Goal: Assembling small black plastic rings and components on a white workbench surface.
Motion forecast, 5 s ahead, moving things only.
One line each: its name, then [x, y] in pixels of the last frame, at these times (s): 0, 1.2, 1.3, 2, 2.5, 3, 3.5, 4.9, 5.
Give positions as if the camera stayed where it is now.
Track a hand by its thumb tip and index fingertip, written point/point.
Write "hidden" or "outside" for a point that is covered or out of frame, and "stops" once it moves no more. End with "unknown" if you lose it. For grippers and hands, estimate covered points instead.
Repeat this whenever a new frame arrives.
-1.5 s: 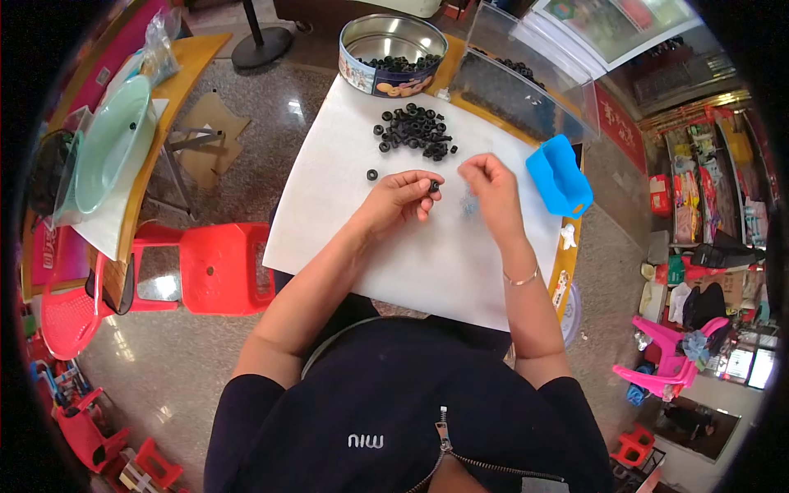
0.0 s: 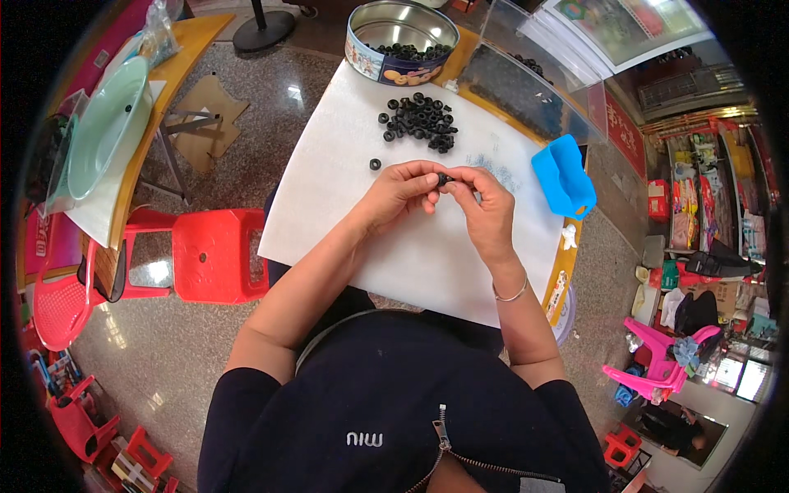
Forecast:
black plastic ring: [443, 180] [439, 186] [438, 186] [433, 183] [430, 181] [443, 244] [443, 250] [448, 254] [448, 255]
left hand: [435, 175]/[445, 173] [444, 191]/[449, 188] [443, 186]/[449, 184] [423, 168]/[433, 172] [423, 170]/[442, 178] [439, 233]/[450, 236] [434, 245]/[447, 239] [441, 252]/[451, 242] [439, 251]/[449, 243]
right hand: [454, 185]/[449, 172] [445, 198]/[447, 183] [444, 197]/[446, 180] [429, 170]/[425, 159] [449, 193]/[452, 173] [452, 251]/[448, 235] [459, 257]/[459, 247] [467, 261]/[467, 252] [466, 262]/[467, 252]

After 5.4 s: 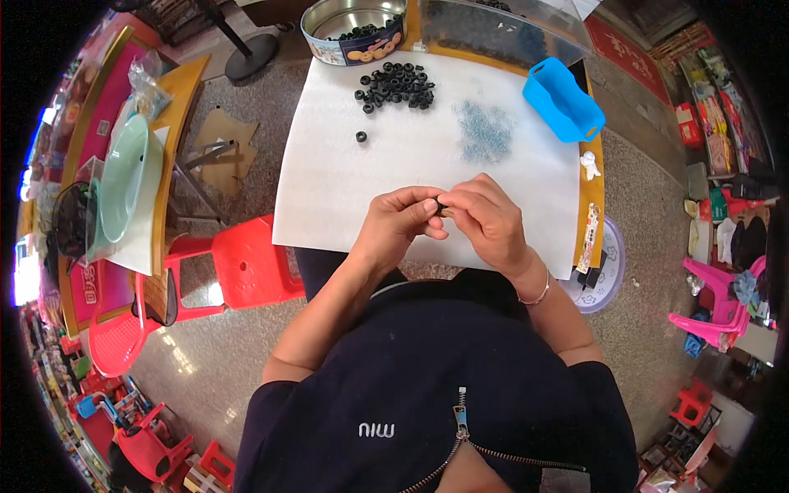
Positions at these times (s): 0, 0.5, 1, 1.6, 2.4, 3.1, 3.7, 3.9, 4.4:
black plastic ring: [439, 206] hidden hidden [480, 81] hidden hidden hidden hidden hidden
black plastic ring: [361, 137] [361, 137] [361, 137] [361, 137] [361, 137] [361, 137] [381, 144] [388, 147] [406, 154]
small black plastic plug: hidden hidden hidden hidden hidden [432, 134] [415, 165] [416, 164] [412, 170]
left hand: [431, 201]/[442, 197] [435, 204]/[443, 202] [422, 189]/[435, 190] [406, 160]/[425, 166] [407, 157]/[425, 158] [409, 162]/[425, 159] [357, 142]/[359, 133] [364, 146]/[361, 137] [398, 148]/[411, 145]
right hand: [453, 207]/[447, 197] [445, 210]/[437, 198] [425, 192]/[418, 177] [480, 88]/[479, 74] [396, 90]/[392, 83] [438, 141]/[437, 132] [422, 168]/[417, 163] [425, 164]/[420, 159] [473, 137]/[473, 136]

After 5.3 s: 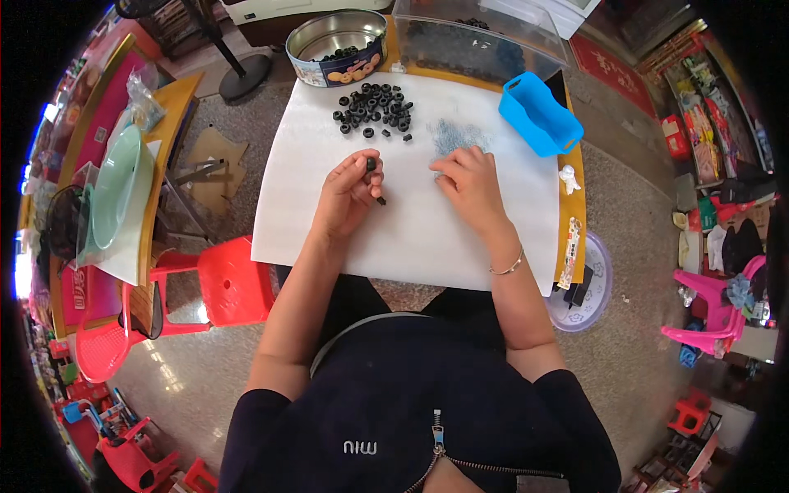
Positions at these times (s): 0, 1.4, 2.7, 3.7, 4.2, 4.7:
black plastic ring: [370, 164] hidden [352, 170] stops
tangled clump of small metal springs: hidden [427, 175] [418, 174] [440, 170] [442, 161] [432, 164]
left hand: [361, 157]/[376, 153] [350, 166]/[347, 158] [406, 173]/[409, 167] [346, 189]/[348, 177] [350, 178]/[349, 167] [428, 169]/[424, 162]
right hand: [442, 177]/[439, 175] [434, 176]/[432, 171] [437, 181]/[429, 176] [448, 173]/[445, 172] [449, 164]/[448, 160] [440, 164]/[438, 163]

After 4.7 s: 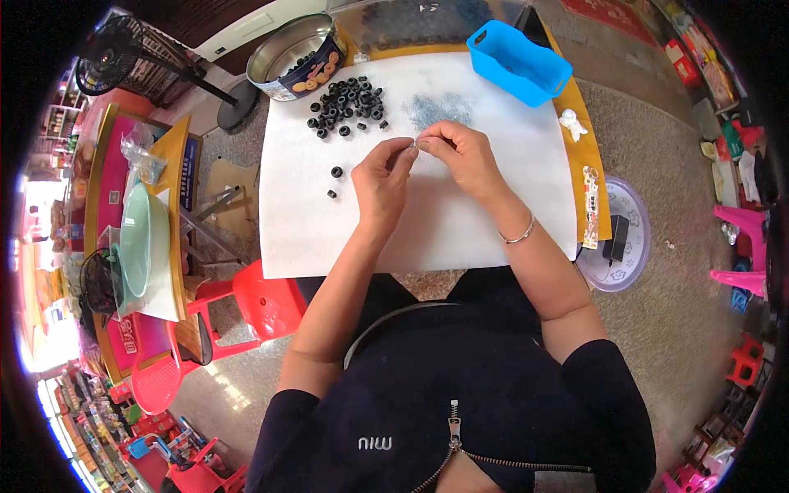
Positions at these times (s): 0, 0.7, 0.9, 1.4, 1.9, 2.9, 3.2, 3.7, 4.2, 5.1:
tangled clump of small metal springs: [415, 144] [408, 154] [407, 155] [408, 158] [411, 158] [407, 155] [409, 156] [407, 157] [411, 158] [416, 154]
left hand: [413, 150]/[409, 144] [407, 162]/[406, 154] [402, 160]/[403, 151] [398, 157]/[405, 156] [404, 160]/[408, 155] [402, 161]/[403, 153] [406, 163]/[405, 154] [398, 159]/[403, 152] [407, 165]/[407, 153] [393, 167]/[393, 154]
right hand: [423, 142]/[422, 142] [416, 155]/[418, 156] [418, 159]/[417, 154] [416, 160]/[416, 156] [414, 158]/[419, 157] [415, 157]/[415, 151] [413, 158]/[421, 158] [415, 160]/[415, 154] [416, 157]/[423, 160] [419, 157]/[420, 147]

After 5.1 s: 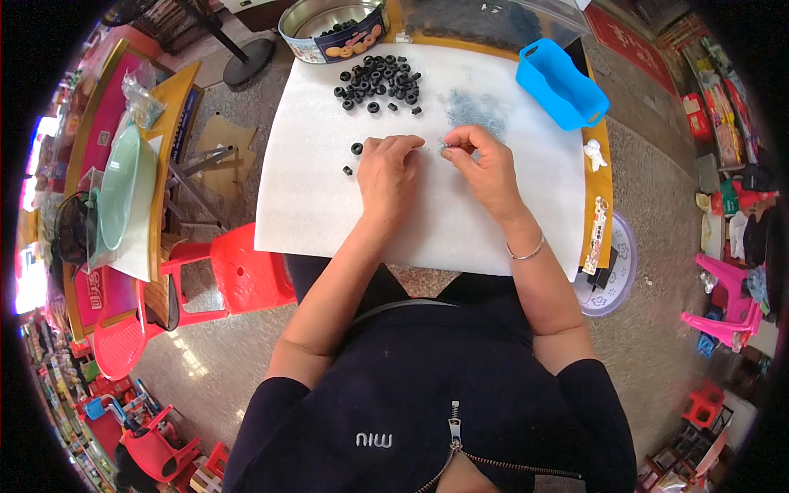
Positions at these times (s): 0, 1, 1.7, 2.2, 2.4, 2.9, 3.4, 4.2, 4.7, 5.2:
left hand: [414, 156]/[418, 143] [441, 157]/[439, 151] [429, 159]/[430, 149] [431, 159]/[432, 151] [427, 158]/[428, 151] [415, 154]/[419, 150] [400, 175]/[403, 161] [430, 162]/[427, 155] stops
right hand: [446, 152]/[449, 142] [442, 152]/[445, 161] [444, 154]/[444, 152] [443, 155]/[446, 159] [441, 157]/[443, 154] [445, 157]/[441, 151] [443, 158]/[439, 149] [438, 156]/[444, 159] stops

